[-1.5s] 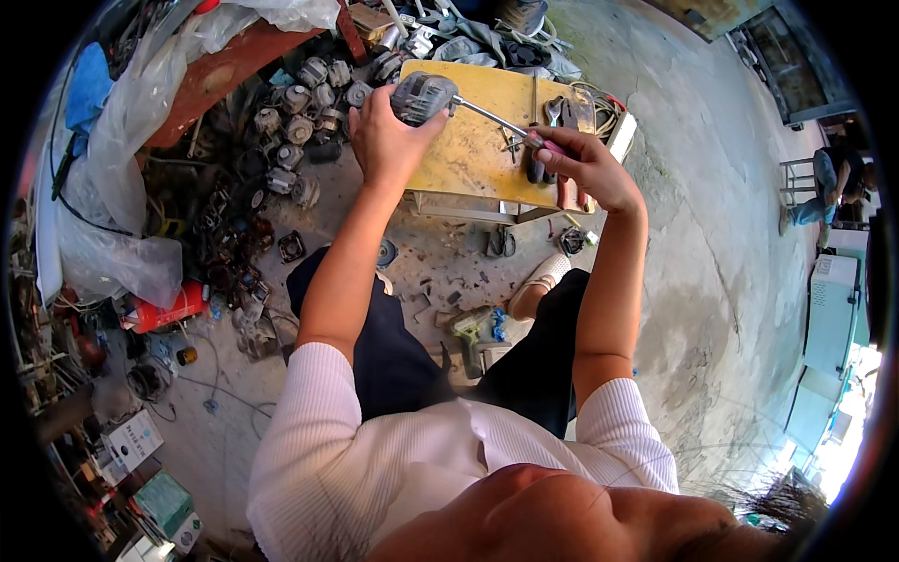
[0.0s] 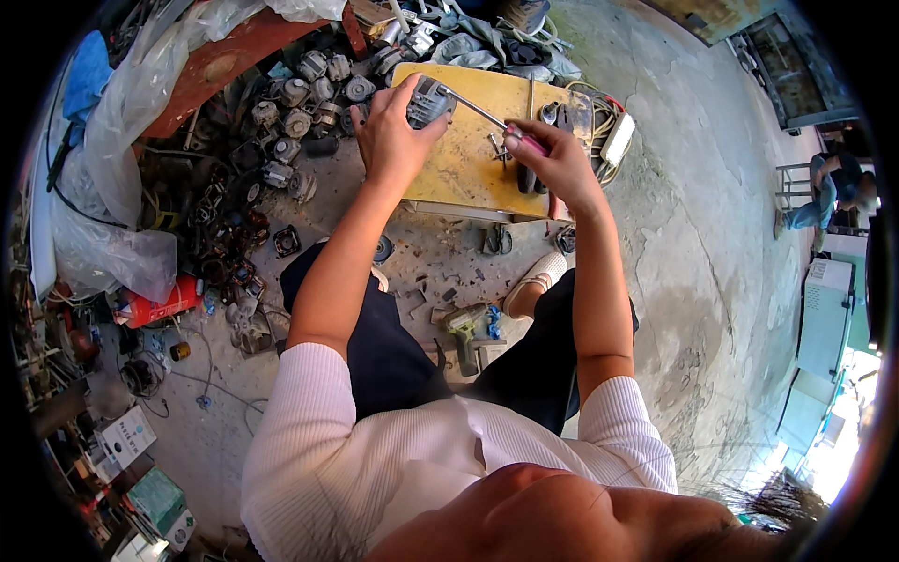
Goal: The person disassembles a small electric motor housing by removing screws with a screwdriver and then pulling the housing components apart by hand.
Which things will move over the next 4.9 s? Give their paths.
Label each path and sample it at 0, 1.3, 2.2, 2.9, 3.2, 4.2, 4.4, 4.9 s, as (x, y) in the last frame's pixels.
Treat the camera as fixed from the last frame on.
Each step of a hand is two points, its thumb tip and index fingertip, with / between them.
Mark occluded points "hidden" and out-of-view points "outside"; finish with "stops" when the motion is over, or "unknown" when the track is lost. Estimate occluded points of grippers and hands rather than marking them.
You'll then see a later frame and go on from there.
left hand: (447, 120)/(420, 77) (448, 120)/(420, 74) (448, 119)/(423, 77) (445, 117)/(415, 74) (434, 111)/(402, 71) (436, 122)/(405, 81) (438, 124)/(409, 83) (442, 126)/(420, 82)
right hand: (512, 137)/(513, 136) (522, 142)/(527, 139) (514, 144)/(524, 135) (514, 136)/(506, 149) (501, 143)/(518, 138) (498, 142)/(498, 139) (500, 147)/(504, 153) (505, 154)/(515, 145)

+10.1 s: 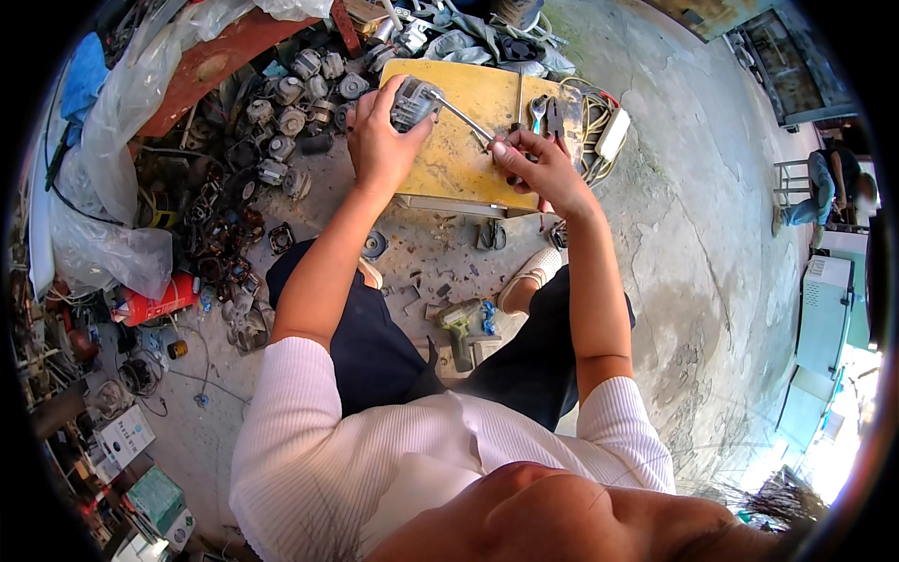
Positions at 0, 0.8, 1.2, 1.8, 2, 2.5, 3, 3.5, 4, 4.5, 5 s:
red-handled socket screwdriver: (482, 132) (517, 105) (479, 107) (494, 94) (487, 91) (504, 85) (503, 85) (492, 86) (507, 81) (512, 89) (537, 96)
electric motor body with copper windings: (417, 103) (429, 106) (447, 108) (445, 106) (448, 105) (449, 105) (446, 106) (446, 106) (451, 110) (470, 166) (443, 119)
gray metal motor end cover: (402, 105) (414, 103) (428, 102) (426, 99) (429, 98) (429, 98) (428, 99) (428, 100) (430, 114) (454, 143) (427, 120)
left hand: (430, 118)/(405, 79) (437, 124)/(422, 81) (449, 125)/(449, 85) (448, 128)/(447, 83) (450, 127)/(449, 83) (449, 127)/(449, 82) (449, 124)/(445, 82) (448, 125)/(443, 79) (453, 137)/(438, 62) (457, 161)/(457, 100) (427, 105)/(419, 86)
right hand: (498, 141)/(490, 154) (502, 131)/(506, 123) (482, 130)/(475, 109) (481, 117)/(475, 102) (481, 119)/(476, 106) (484, 117)/(481, 103) (478, 116)/(480, 107) (470, 112)/(475, 110) (470, 115)/(481, 104) (486, 125)/(475, 124) (519, 122)/(526, 116)

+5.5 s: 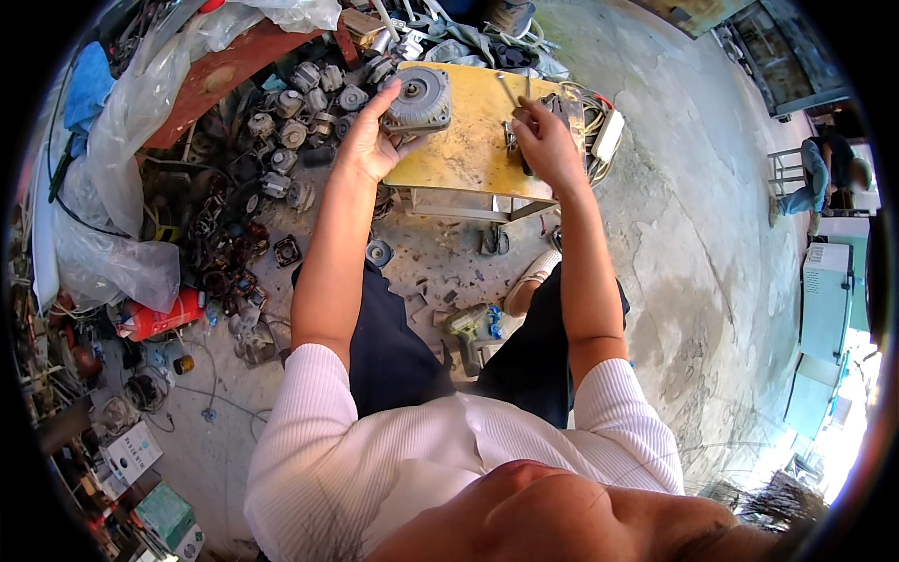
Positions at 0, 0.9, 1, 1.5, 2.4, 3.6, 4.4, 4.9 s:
red-handled socket screwdriver: (514, 104) (491, 102) (489, 102) (476, 101) stops
electric motor body with copper windings: (416, 98) (457, 113) (463, 116) (499, 109) (482, 120) (488, 146) stops
gray metal motor end cover: (416, 122) (436, 104) (441, 107) (475, 103) (459, 113) (464, 141) stops
left hand: (397, 82)/(407, 86) (465, 107)/(415, 73) (476, 114)/(424, 72) (467, 105)/(458, 92) (472, 112)/(472, 112) (492, 178)/(480, 117) (496, 164)/(483, 118) (487, 165)/(478, 119)
right hand: (514, 122)/(520, 103) (454, 154)/(486, 79) (457, 151)/(487, 85) (486, 123)/(497, 100) (480, 132)/(483, 113) (479, 189)/(488, 128) (479, 182)/(484, 132) (481, 181)/(482, 133)

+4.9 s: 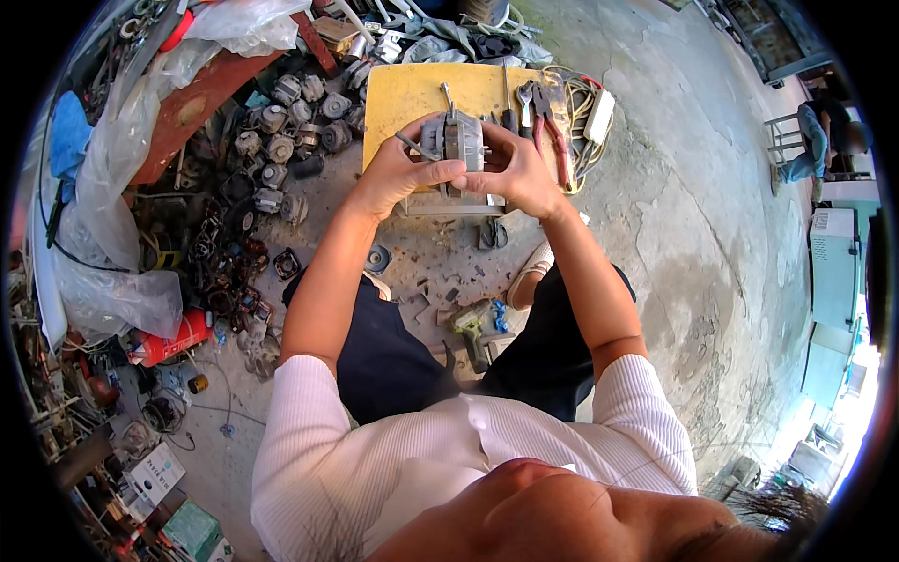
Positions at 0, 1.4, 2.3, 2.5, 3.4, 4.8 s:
electric motor body with copper windings: (461, 142) (467, 144) (466, 147) (465, 150) (458, 148) (445, 106)
gray metal motor end cover: (434, 139) (438, 141) (435, 144) (430, 149) (423, 141) (422, 119)
left hand: (461, 166)/(451, 118) (465, 174)/(458, 116) (463, 179)/(447, 119) (455, 184)/(440, 122) (446, 166)/(438, 120) (460, 131)/(419, 101)
right hand: (457, 182)/(456, 132) (454, 191)/(465, 119) (452, 194)/(462, 124) (449, 201)/(461, 129) (437, 189)/(457, 130) (434, 142)/(459, 119)

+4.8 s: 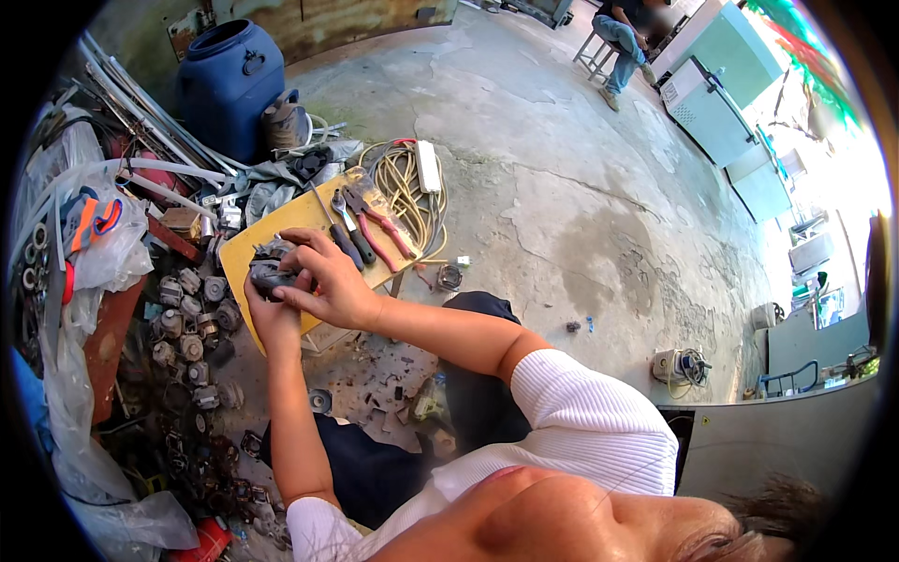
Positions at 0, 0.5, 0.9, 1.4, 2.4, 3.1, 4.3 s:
electric motor body with copper windings: (278, 257) (275, 245) (278, 243) (293, 253) (303, 267) (316, 272) (330, 222)
gray metal motor end cover: (268, 278) (270, 266) (272, 265) (282, 273) (289, 288) (297, 293) (247, 279)
left hand: (302, 269)/(263, 260) (301, 256)/(244, 262) (306, 250)/(253, 253) (314, 273)/(272, 254) (325, 297)/(278, 266) (331, 312)/(280, 264) (216, 278)/(248, 254)
right hand: (283, 294)/(290, 265) (294, 256)/(296, 237) (301, 238)/(307, 237) (303, 263)/(306, 212) (307, 288)/(292, 248) (324, 313)/(292, 253) (341, 199)/(327, 205)

